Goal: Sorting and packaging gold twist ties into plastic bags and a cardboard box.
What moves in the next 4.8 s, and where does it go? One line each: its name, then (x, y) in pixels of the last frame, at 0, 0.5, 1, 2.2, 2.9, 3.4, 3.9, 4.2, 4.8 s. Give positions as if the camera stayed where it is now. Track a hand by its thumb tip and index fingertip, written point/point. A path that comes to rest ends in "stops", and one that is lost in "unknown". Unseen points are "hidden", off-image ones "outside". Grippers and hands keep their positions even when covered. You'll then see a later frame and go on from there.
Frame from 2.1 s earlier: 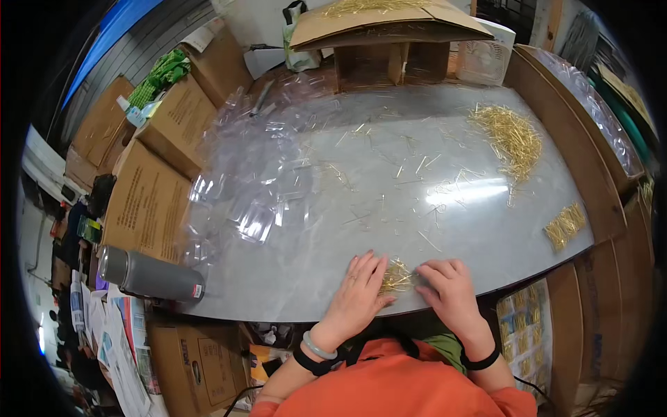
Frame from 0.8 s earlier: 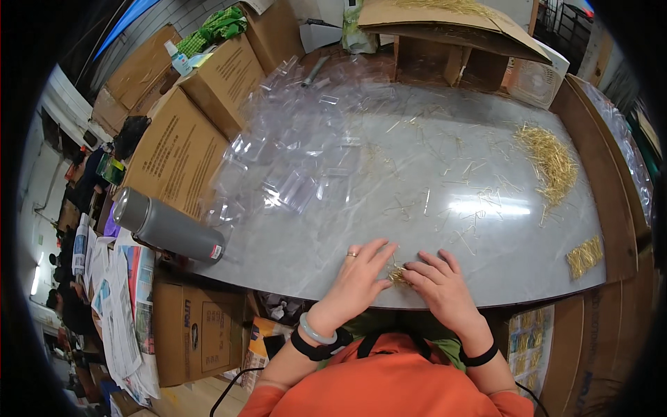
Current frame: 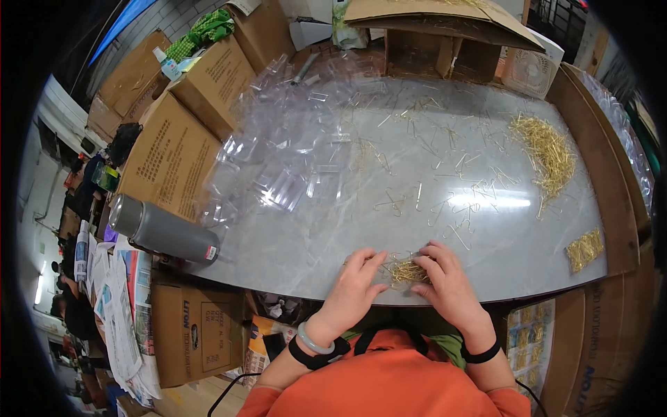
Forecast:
bunch of gold twist ties: (405, 271) (404, 269) (406, 272) (411, 272) (436, 272) (434, 274) (430, 274) stops
left hand: (381, 280)/(384, 251) (395, 285)/(398, 259) (402, 284)/(397, 268) (400, 295)/(400, 258) (421, 288)/(430, 257) stops
right hand: (415, 288)/(417, 255) (416, 281)/(415, 259) (418, 278)/(417, 257) (415, 293)/(417, 255) (441, 293)/(448, 255) (445, 288)/(449, 264) (456, 283)/(455, 258) (442, 282)/(440, 261) (442, 289)/(442, 270)

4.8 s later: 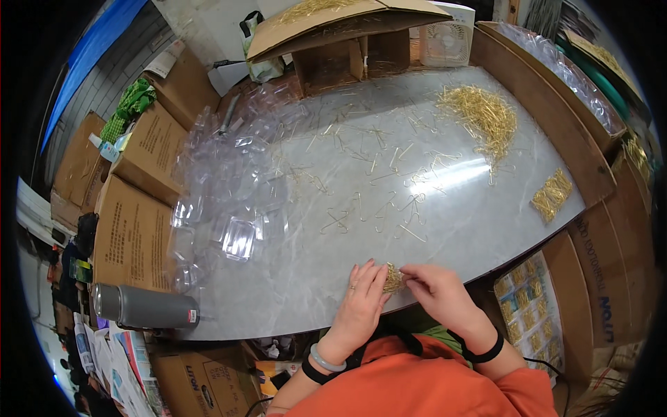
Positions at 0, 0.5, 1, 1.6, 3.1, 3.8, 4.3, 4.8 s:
bunch of gold twist ties: (392, 277) (380, 282) (368, 287) (375, 279) (384, 271) stops
clear plastic tray: hidden hidden hidden hidden (348, 318) (351, 318) (349, 329) (368, 345)
stack of clear plastic trays: (239, 238) (239, 238) (239, 238) (238, 234) (256, 285) stops
left hand: (387, 296)/(385, 266) (380, 294)/(370, 258) (368, 300)/(360, 275) (248, 255)/(240, 246) (343, 322)/(328, 288) (341, 319)/(335, 316) (323, 330)/(318, 306) (346, 349)/(350, 325)
right hand: (412, 287)/(406, 270) (390, 293)/(380, 273) (389, 301)/(380, 279) (391, 285)/(386, 270) (358, 316)/(353, 312) (368, 318)/(363, 318) (371, 329)/(362, 324) (442, 263)/(435, 254)

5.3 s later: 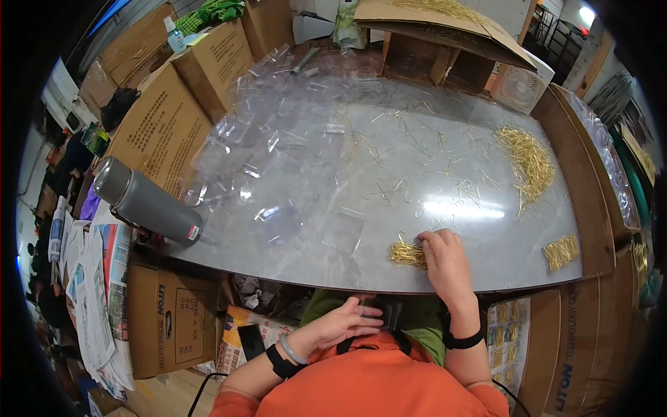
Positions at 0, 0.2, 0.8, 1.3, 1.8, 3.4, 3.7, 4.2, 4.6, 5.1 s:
bunch of gold twist ties: (409, 253) (405, 256) (367, 309) (383, 267) (405, 263) (408, 263) (408, 260) (407, 256) (404, 265) (415, 260)
clear plastic tray: (379, 314) (382, 312) (368, 311) (383, 268) (404, 263) (405, 265) (406, 262) (405, 258) (404, 265) (413, 262)
left hand: (366, 315)/(372, 297) (369, 314)/(375, 295) (365, 317)/(374, 291) (383, 276)/(383, 243) (390, 281)/(390, 243) (390, 278)/(400, 248) (393, 278)/(399, 247) (393, 278)/(398, 249) (393, 278)/(397, 251) (403, 291)/(406, 259)
right hand: (425, 245)/(424, 237) (418, 254)/(419, 236) (385, 319)/(373, 302) (397, 277)/(391, 259) (412, 275)/(418, 246) (426, 269)/(423, 270) (403, 291)/(423, 264) (420, 271)/(421, 263) (425, 261)/(429, 249) (412, 290)/(413, 294)

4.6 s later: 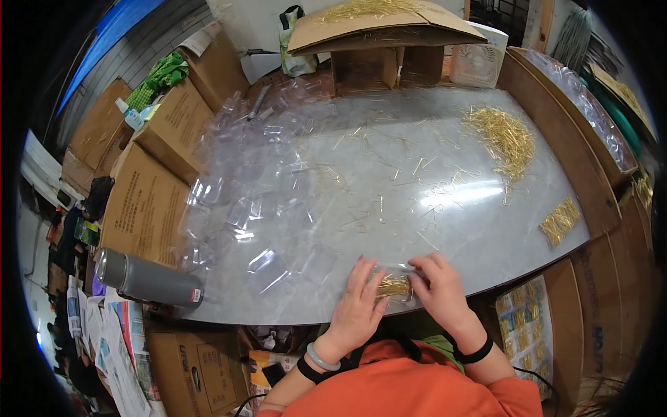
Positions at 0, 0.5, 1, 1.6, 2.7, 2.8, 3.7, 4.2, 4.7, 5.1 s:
clear plastic tray: (393, 285) (402, 279) (399, 278) (397, 279) (397, 278) (397, 279) (387, 284) (380, 281) stops
left hand: (386, 299)/(383, 274) (399, 309)/(394, 278) (406, 298)/(389, 262) (401, 300)/(392, 275) (401, 302)/(392, 275) (401, 302)/(391, 274) (384, 308)/(365, 255) (389, 303)/(368, 265) (391, 299)/(372, 266) (393, 301)/(374, 266)
right hand: (413, 276)/(415, 263) (408, 306)/(411, 308) (425, 281)/(429, 282) (421, 265)/(423, 256) (421, 270)/(421, 265) (420, 272)/(419, 265) (393, 303)/(392, 272) (387, 293)/(389, 253) (325, 176)/(318, 165) (387, 215)/(374, 199)

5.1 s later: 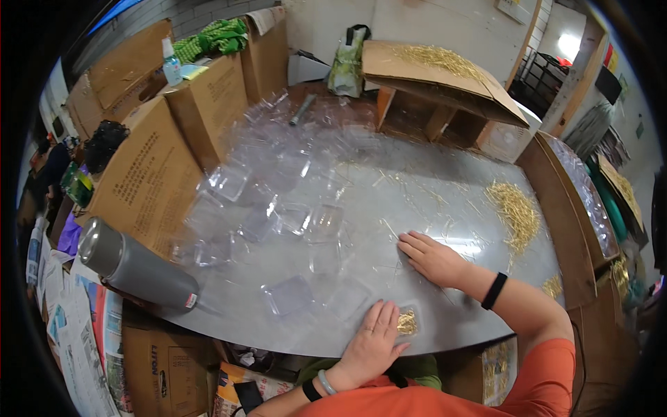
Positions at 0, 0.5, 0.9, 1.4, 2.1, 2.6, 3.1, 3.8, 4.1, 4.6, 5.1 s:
bunch of gold twist ties: (404, 322) (396, 323) (379, 310) (373, 293) stops
clear plastic tray: (404, 321) (396, 322) (379, 309) (373, 293) stops
small bunch of gold twist ties: hidden (439, 286) (439, 286) (425, 305) (414, 319) (425, 319) (418, 316) (426, 322) (424, 321) (414, 321) (407, 315)
left hand: (402, 342)/(393, 309) (383, 339)/(386, 308) (364, 326)/(370, 301) (395, 343)/(400, 322) (409, 340)/(400, 296) (416, 340)/(423, 305) (420, 341)/(425, 299) (421, 334)/(428, 310) (418, 335)/(426, 310) (404, 338)/(419, 295) (401, 328)/(410, 289)
right hand: (407, 262)/(399, 244) (393, 270)/(382, 249) (456, 255)/(457, 232) (436, 326)/(438, 290) (426, 332)/(434, 304) (452, 333)/(451, 304) (422, 325)/(427, 303) (431, 348)/(446, 329) (430, 331)/(441, 313) (418, 334)/(424, 306) (415, 326)/(419, 303)

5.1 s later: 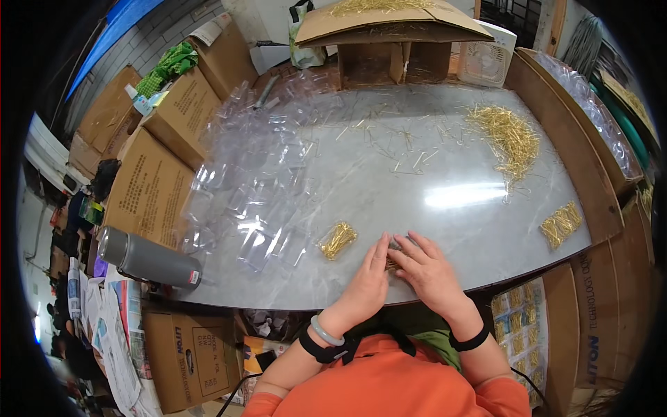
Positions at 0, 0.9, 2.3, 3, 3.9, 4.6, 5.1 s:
bunch of gold twist ties: (338, 240) (338, 240) (338, 240) (338, 240) (338, 240) (341, 259) (377, 326)
clear plastic tray: (338, 240) (338, 240) (338, 240) (338, 240) (338, 240) (341, 259) (376, 324)
small bunch of gold twist ties: (392, 263) (403, 261) hidden (412, 270) (394, 271) (395, 272) (387, 282)
left hand: (386, 277)/(383, 233) (396, 280)/(396, 244) (389, 292)/(387, 249) (400, 289)/(398, 251) (376, 281)/(376, 259) (328, 270)/(333, 273) (365, 328)/(366, 333)
right hand: (401, 274)/(397, 248) (411, 272)/(405, 247) (405, 281)/(395, 257) (423, 278)/(424, 248) (412, 278)/(406, 253) (414, 277)/(406, 261) (409, 289)/(398, 272)

